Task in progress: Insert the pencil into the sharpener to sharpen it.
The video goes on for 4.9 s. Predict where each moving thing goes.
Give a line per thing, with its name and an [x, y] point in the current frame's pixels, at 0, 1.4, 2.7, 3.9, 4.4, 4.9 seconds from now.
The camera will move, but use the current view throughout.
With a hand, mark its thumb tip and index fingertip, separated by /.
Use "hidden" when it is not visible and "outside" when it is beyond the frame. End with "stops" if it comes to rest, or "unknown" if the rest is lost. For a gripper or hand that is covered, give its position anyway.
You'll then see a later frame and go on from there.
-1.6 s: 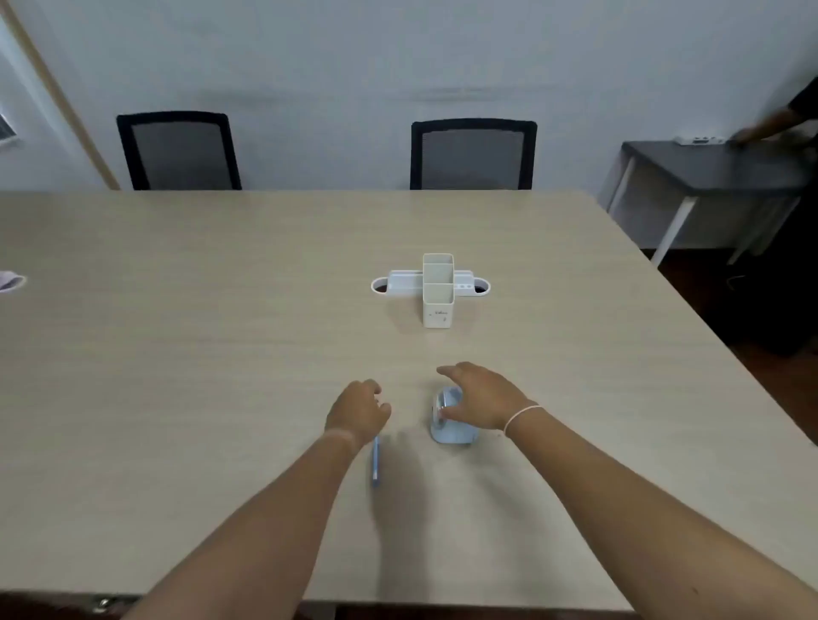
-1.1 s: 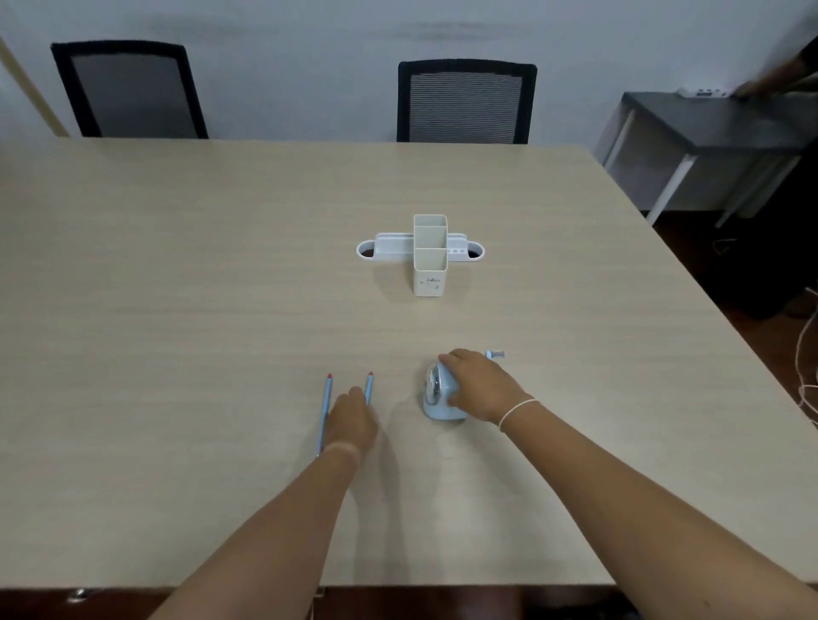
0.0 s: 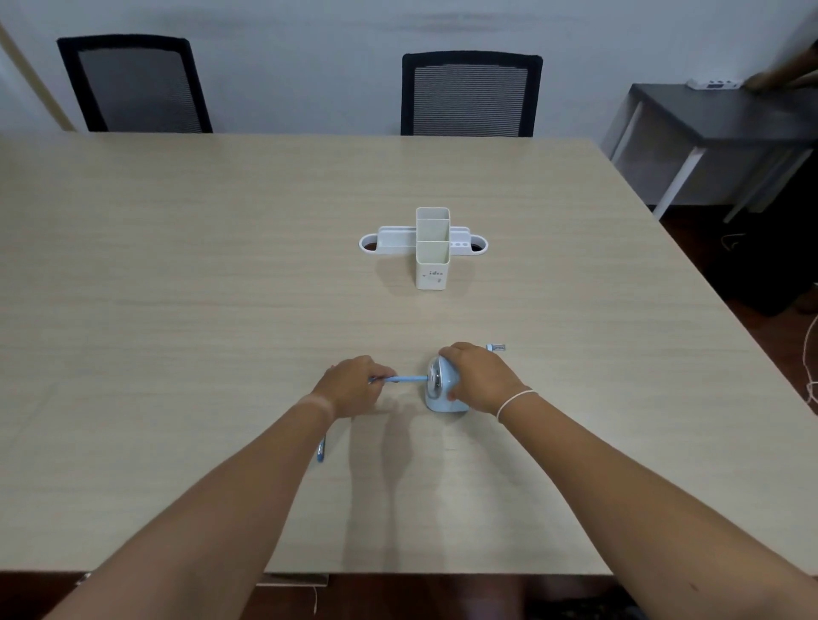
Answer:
blue pencil: [394, 380] [406, 374] [416, 378] stops
light blue hand-crank pencil sharpener: [447, 385] [448, 384] [465, 383] stops
left hand: [381, 377]/[397, 377] [407, 369]/[419, 368] [466, 403]/[461, 364] stops
right hand: [451, 392]/[442, 355] [448, 394]/[443, 354] [504, 404]/[501, 413] [497, 368]/[494, 373] [515, 398]/[503, 398] [503, 410]/[496, 415]

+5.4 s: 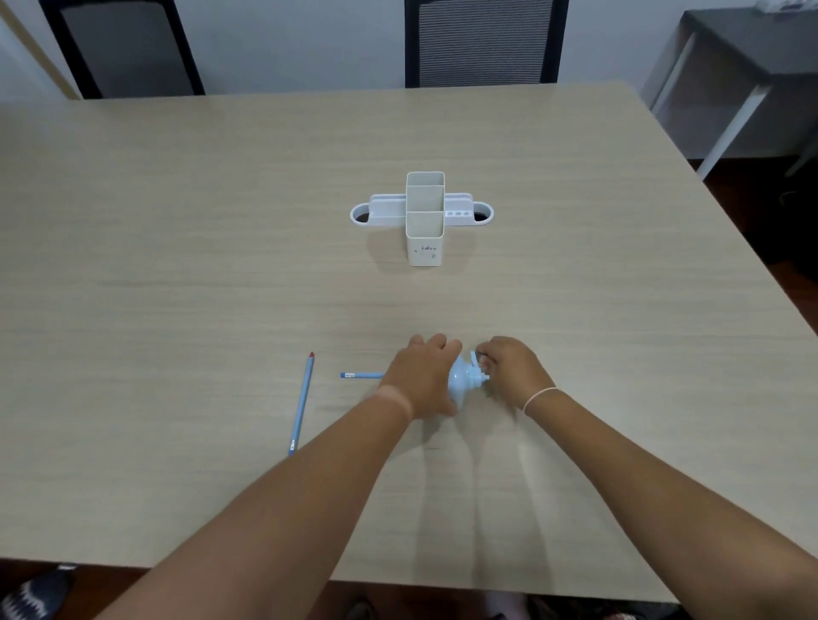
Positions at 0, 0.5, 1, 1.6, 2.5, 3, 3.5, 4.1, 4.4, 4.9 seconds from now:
right hand: [490, 361]/[487, 375] [495, 355]/[488, 360] [497, 416]/[483, 419] [491, 382]/[486, 390] [493, 391]/[485, 399] [494, 343]/[484, 345] [495, 414]/[482, 421] [493, 378]/[483, 381] [498, 410]/[484, 414] [495, 381]/[487, 388]

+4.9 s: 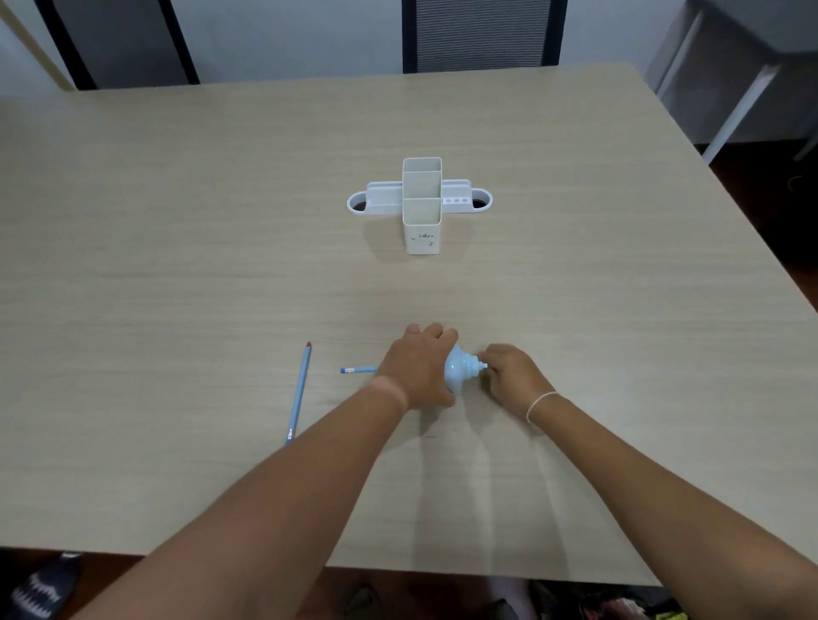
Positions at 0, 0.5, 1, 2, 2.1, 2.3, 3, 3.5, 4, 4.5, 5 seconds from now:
right hand: [492, 369]/[484, 376] [499, 371]/[487, 375] [491, 366]/[483, 375] [490, 404]/[481, 413] [496, 393]/[483, 401] [490, 336]/[484, 345] [492, 333]/[482, 335] [497, 396]/[486, 400] [493, 374]/[485, 384] [491, 333]/[482, 335] [497, 403]/[481, 405]

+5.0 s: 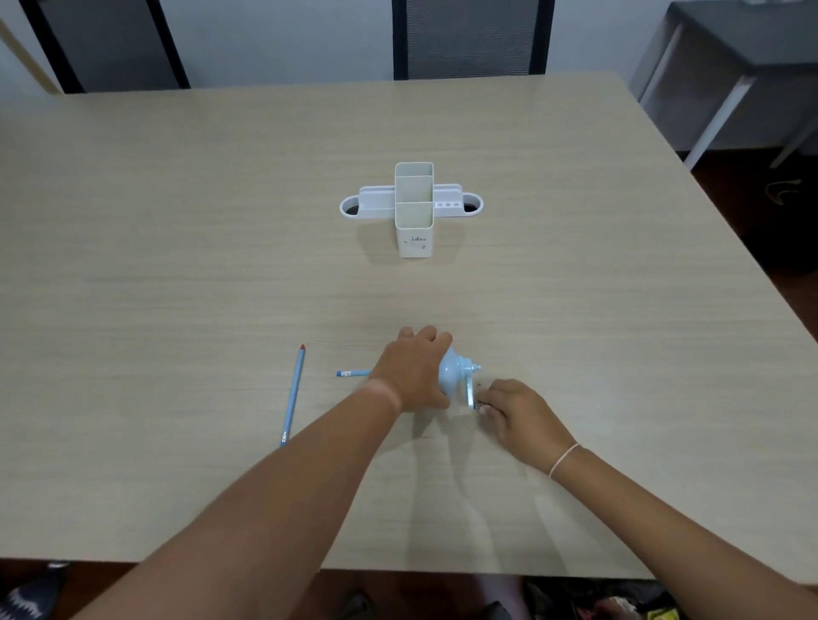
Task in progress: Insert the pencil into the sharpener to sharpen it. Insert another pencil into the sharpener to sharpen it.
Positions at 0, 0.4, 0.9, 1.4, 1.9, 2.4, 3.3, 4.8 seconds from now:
blue pencil: [378, 372] [378, 372] [378, 372] [378, 372] [374, 374] [370, 373] [334, 373] [349, 393]
light blue hand-crank pencil sharpener: [441, 373] [442, 374] [441, 373] [426, 382] stops
left hand: [443, 397]/[439, 354] [447, 397]/[440, 354] [451, 400]/[450, 337] [388, 402]/[388, 342] [374, 374]/[378, 376] [361, 366]/[368, 368] [326, 390]/[329, 398] [284, 401]/[283, 399]
right hand: [490, 402]/[474, 405] [489, 342]/[479, 344] [487, 341]/[474, 339] [435, 366]/[428, 332] [417, 386]/[411, 358] [417, 387]/[414, 362] [416, 383]/[416, 364] [419, 387]/[410, 358]

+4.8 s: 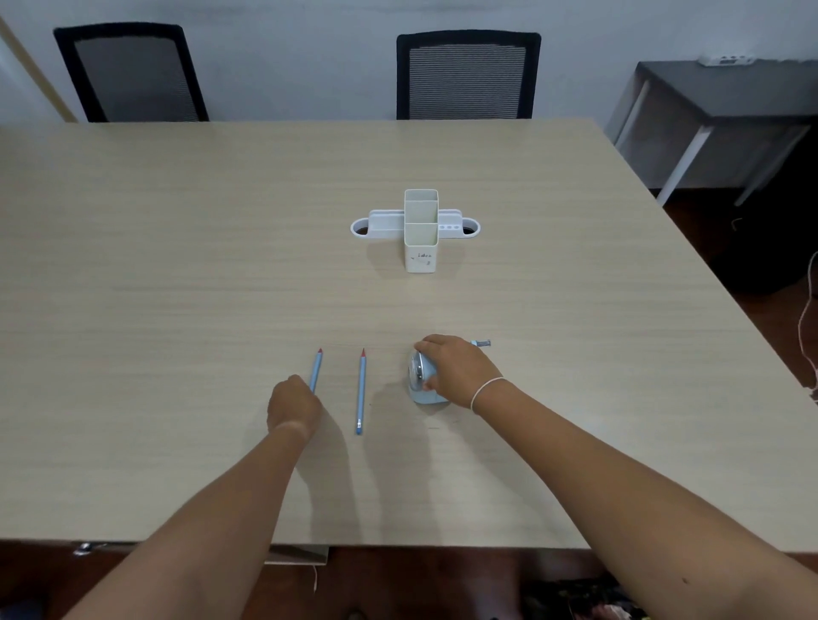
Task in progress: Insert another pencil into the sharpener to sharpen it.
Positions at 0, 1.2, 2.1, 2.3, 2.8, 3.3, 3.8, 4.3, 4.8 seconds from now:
blue pencil: [311, 389] [376, 371] [389, 367] stops
light blue hand-crank pencil sharpener: [431, 377] [432, 377] [432, 375] [432, 374] [439, 373] [443, 371] stops
left hand: [304, 397]/[302, 396] [365, 371]/[373, 372] [386, 366]/[394, 370] [388, 367]/[397, 364] [437, 377]/[443, 329] [451, 396]/[442, 348] stops
right hand: [431, 381]/[421, 356] [430, 381]/[424, 358] [424, 378]/[417, 338] [422, 380]/[417, 337] [483, 332]/[469, 318] [480, 344]/[474, 347] [486, 410]/[483, 418] [483, 337]/[477, 345] [493, 368]/[488, 385]

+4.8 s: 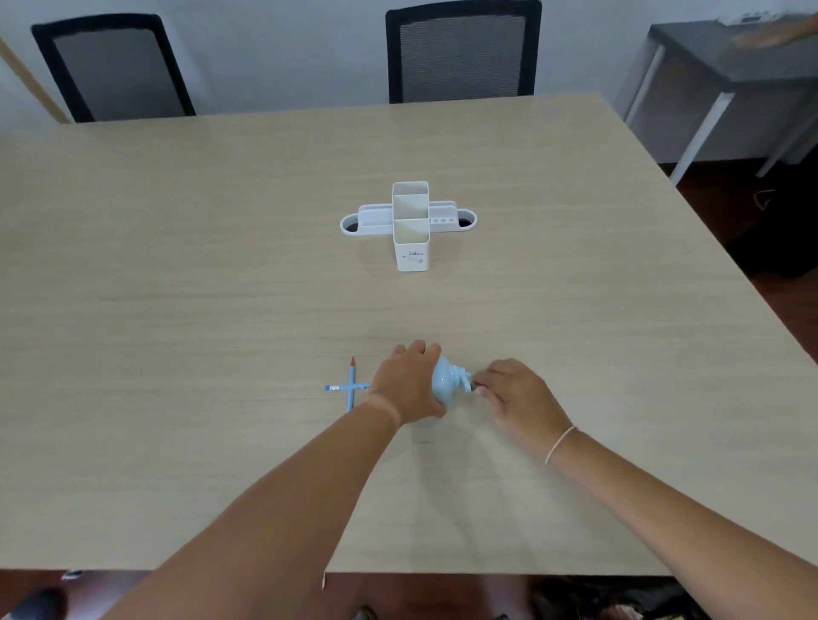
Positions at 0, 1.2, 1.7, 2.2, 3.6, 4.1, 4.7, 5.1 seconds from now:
right hand: [484, 384]/[480, 400] [476, 356]/[470, 362] [481, 353]/[474, 365] [484, 412]/[486, 428] [485, 415]/[489, 430] [476, 350]/[467, 353] [482, 360]/[473, 370] [481, 409]/[479, 422]

